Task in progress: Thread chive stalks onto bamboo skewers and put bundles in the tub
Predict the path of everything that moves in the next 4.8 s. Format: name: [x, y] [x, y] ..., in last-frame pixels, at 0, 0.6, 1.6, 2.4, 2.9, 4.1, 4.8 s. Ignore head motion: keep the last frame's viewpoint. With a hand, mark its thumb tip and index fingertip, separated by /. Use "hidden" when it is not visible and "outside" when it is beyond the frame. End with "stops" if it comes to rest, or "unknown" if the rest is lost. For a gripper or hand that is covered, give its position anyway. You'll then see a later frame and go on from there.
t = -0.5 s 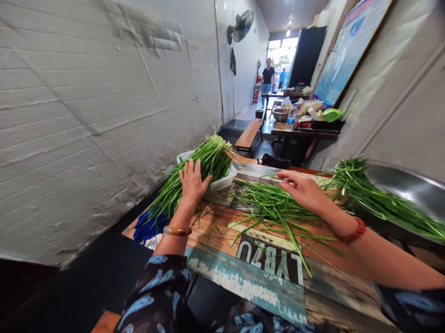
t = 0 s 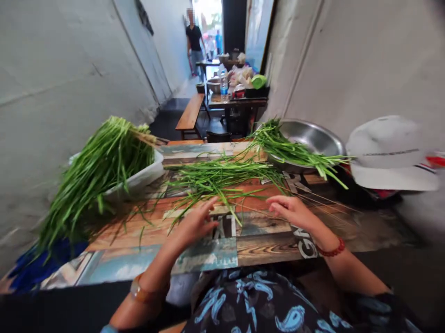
bunch of green chives: [296, 153] [296, 153] [296, 153] [283, 144] [297, 141] [288, 108] [248, 152]
left hand: [212, 220]/[217, 199] [238, 184]/[237, 179] [222, 183]/[223, 181] [223, 183]/[223, 182] [283, 144]/[285, 135] [289, 94]/[283, 97] unknown
right hand: [269, 204]/[264, 202] [315, 176]/[306, 171] [302, 150]/[306, 143] [308, 162]/[311, 154] [321, 144]/[316, 137] [281, 156]/[282, 151] [273, 161]/[269, 148]

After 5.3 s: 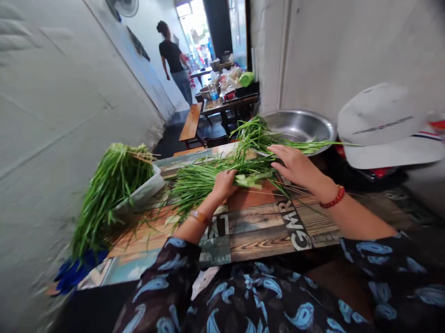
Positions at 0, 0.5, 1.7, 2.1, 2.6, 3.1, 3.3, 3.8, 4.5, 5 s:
bunch of green chives: [219, 178] [204, 179] [208, 179] stops
thin bamboo skewer: hidden hidden hidden [302, 180] [304, 187] [301, 179] [281, 186] [299, 180] [245, 182] [245, 190]
left hand: [237, 184]/[237, 173] [234, 193]/[231, 175] [235, 187]/[232, 172] [238, 175]/[233, 161] [229, 225]/[233, 213] [232, 223]/[236, 206] [230, 207]/[234, 197] [226, 198]/[230, 195] [222, 186]/[224, 182] [225, 188]/[226, 193]
right hand: [274, 163]/[267, 149] [262, 143]/[257, 127] [296, 132]/[289, 128] [313, 197]/[310, 179] [327, 195]/[326, 195] [327, 198]/[326, 191] [300, 194]/[296, 188] [311, 192]/[309, 191] [257, 184]/[253, 182] [264, 192]/[262, 193]

